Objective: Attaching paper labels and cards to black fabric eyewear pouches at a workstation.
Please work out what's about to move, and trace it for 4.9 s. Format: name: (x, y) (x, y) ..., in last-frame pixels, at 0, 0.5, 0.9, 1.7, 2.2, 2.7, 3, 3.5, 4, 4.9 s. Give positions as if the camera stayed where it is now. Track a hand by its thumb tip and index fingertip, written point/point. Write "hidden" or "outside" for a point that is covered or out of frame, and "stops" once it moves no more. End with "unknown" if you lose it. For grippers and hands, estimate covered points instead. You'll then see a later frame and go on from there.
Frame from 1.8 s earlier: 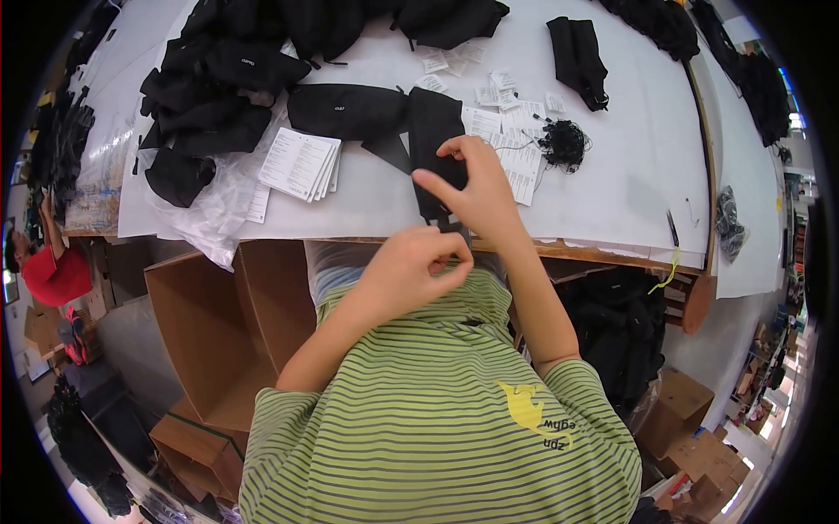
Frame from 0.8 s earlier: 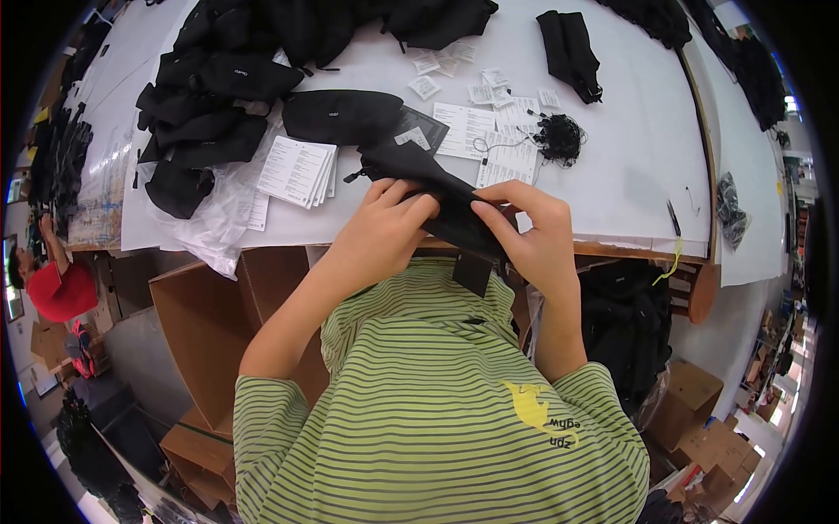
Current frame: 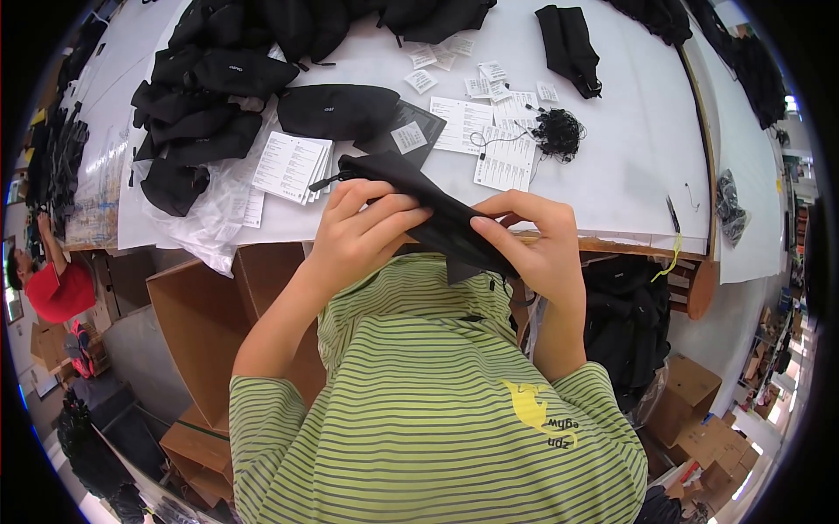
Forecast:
black fabric zip pouch: (433, 210) (426, 216) (413, 206) (415, 197) (415, 195) (415, 197) (416, 196) (398, 197) (400, 199) (372, 174)
black and white hang tag: (463, 270) (476, 272) (457, 251) (485, 260) (583, 177) (534, 151) (528, 141) hidden hidden hidden
left hand: (409, 233)/(421, 210) (403, 233)/(414, 226) (402, 238)/(415, 217) (414, 213)/(415, 200) (415, 206)/(415, 197) (412, 216)/(419, 201) (409, 222)/(411, 204) (407, 214)/(401, 189) (416, 145)/(403, 130) (380, 197)/(375, 168)
right hand: (478, 222)/(478, 209) (462, 208)/(466, 199) (434, 185)/(434, 182) (468, 287)/(473, 252) (613, 203)/(589, 186) (532, 143)/(522, 147) (545, 125)/(527, 137) (415, 202)/(428, 192) (433, 223)/(443, 208) (415, 221)/(430, 207)

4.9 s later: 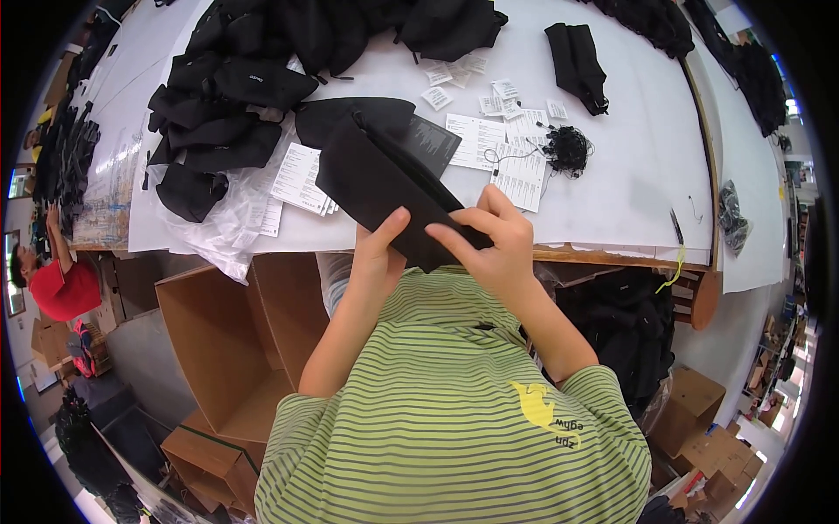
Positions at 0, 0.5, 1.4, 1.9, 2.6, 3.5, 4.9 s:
black fabric zip pouch: (393, 187) (410, 191) (451, 226) (452, 228) (398, 207) (416, 189) (605, 67)
left hand: (401, 209)/(395, 181) (423, 199)/(411, 177) (462, 237)/(458, 215) (454, 225)/(455, 210) (381, 186)/(404, 192) (376, 186)/(402, 170) (325, 194)/(320, 180)
right hand: (435, 233)/(448, 220) (495, 205)/(471, 205) (495, 158)/(492, 147) (495, 174)/(499, 168) (439, 276)/(435, 262) (448, 242)/(451, 207) (603, 95)/(613, 91)

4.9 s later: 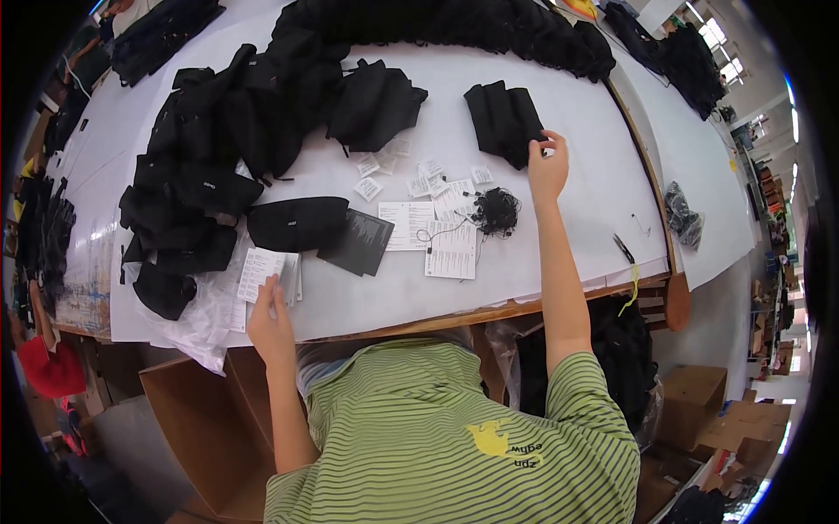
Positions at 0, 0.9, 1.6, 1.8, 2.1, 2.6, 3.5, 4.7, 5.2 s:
black fabric zip pouch: (298, 223) (298, 223) (298, 223) (298, 223) (298, 223) (298, 223) (305, 205) (339, 273) (341, 271)
black and white hang tag: (264, 275) (361, 309) (356, 303) (369, 312) (367, 314) (379, 337) (401, 327) (380, 349) (371, 343)
thin black tag string: hidden (527, 187) (438, 262) (407, 283) (387, 289) (395, 299) (423, 299) hidden hidden
left hand: (281, 292)/(276, 279) (359, 314)/(353, 293) (339, 286)/(359, 267) (359, 296)/(364, 273) (377, 306)/(375, 279) (381, 315)/(390, 301) (321, 209)/(310, 192) (368, 332)/(359, 325) (363, 327)/(358, 322)
right hand: (526, 149)/(536, 141) (552, 158)/(556, 160) (448, 251)/(452, 245) (411, 277)/(416, 273) (389, 295)/(395, 292) (398, 304)/(404, 303) (423, 305)/(424, 309) (383, 328)/(380, 320) (382, 328)/(382, 321)

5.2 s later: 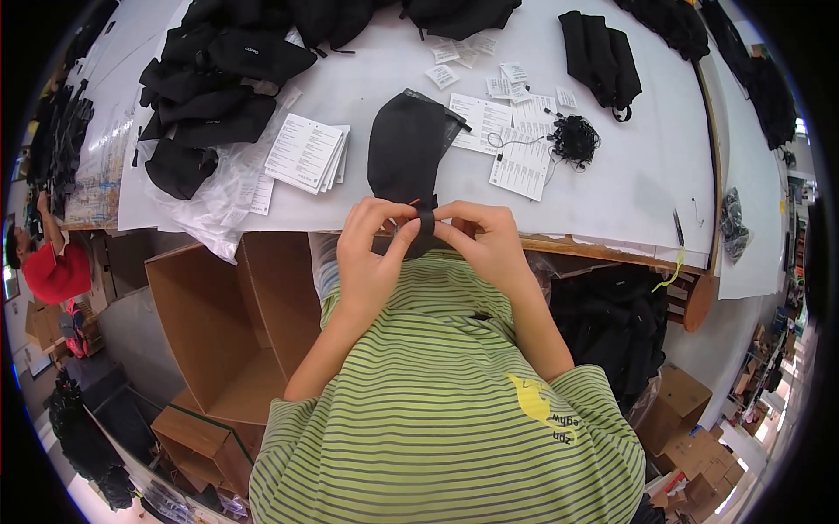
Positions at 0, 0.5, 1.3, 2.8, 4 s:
black fabric zip pouch: (406, 151) (409, 153) (410, 151) (408, 155) (424, 154)
black and white hang tag: (422, 244) (437, 251) (457, 232) (448, 255) (511, 194)
thin black tag string: hidden hidden (427, 220) (436, 230) (533, 197)
left hand: (414, 223)/(409, 216) (418, 217)/(410, 208) (408, 221)/(411, 215) (440, 236)/(416, 230) (402, 173)/(405, 156)
right hand: (434, 228)/(435, 221) (424, 233)/(423, 225) (470, 213)/(470, 201) (442, 230)/(451, 237) (563, 191)/(558, 202)

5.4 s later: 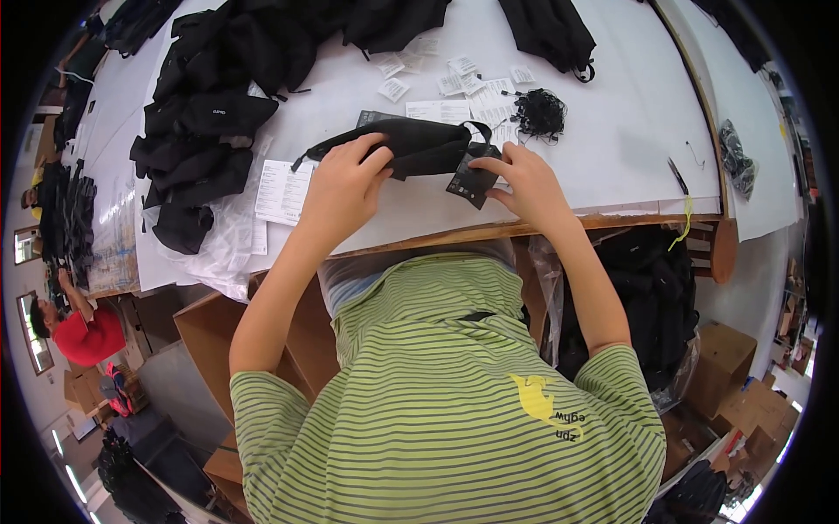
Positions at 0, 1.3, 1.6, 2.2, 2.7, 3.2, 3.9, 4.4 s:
black fabric zip pouch: (400, 147) (428, 262) (431, 257) (442, 257) (439, 277) (449, 244) (465, 188) (377, 174)
black and white hang tag: (475, 174) (545, 129) (545, 133) hidden hidden hidden hidden hidden
small white desiccant packet: (393, 89) (393, 89) (393, 89) (393, 89) (393, 89) (384, 83) (456, 169) hidden
left hand: (384, 170)/(386, 158) (411, 283)/(409, 265) (415, 283)/(412, 266) (429, 259)/(429, 244) (430, 273)/(442, 257) (394, 92)/(385, 79) (440, 167)/(436, 145) (391, 190)/(388, 167)
right hand: (493, 192)/(481, 166) (557, 119)/(536, 131) (551, 128)/(546, 137) (440, 248)/(450, 244) (466, 288)/(471, 263) (488, 270)/(495, 251) (499, 214)/(504, 200) (438, 209)/(445, 204)

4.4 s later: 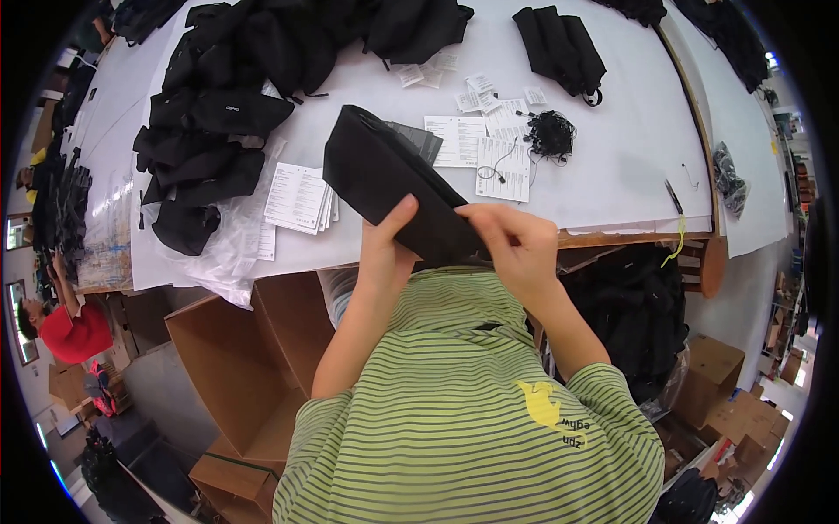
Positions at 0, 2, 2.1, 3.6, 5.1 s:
black fabric zip pouch: (400, 186) (405, 198) (406, 198) (628, 54) (602, 51)
black and white hang tag: (296, 196) (296, 196) (296, 196) (296, 196) (367, 210)
left hand: (413, 202)/(406, 180) (386, 176)/(408, 182) (385, 177)/(408, 181) (310, 199)/(294, 182) (368, 208)/(348, 195)
right hand: (463, 223)/(467, 219) (450, 272)/(450, 267) (448, 278)/(449, 274) (644, 83)/(637, 84) (519, 121)/(512, 125)

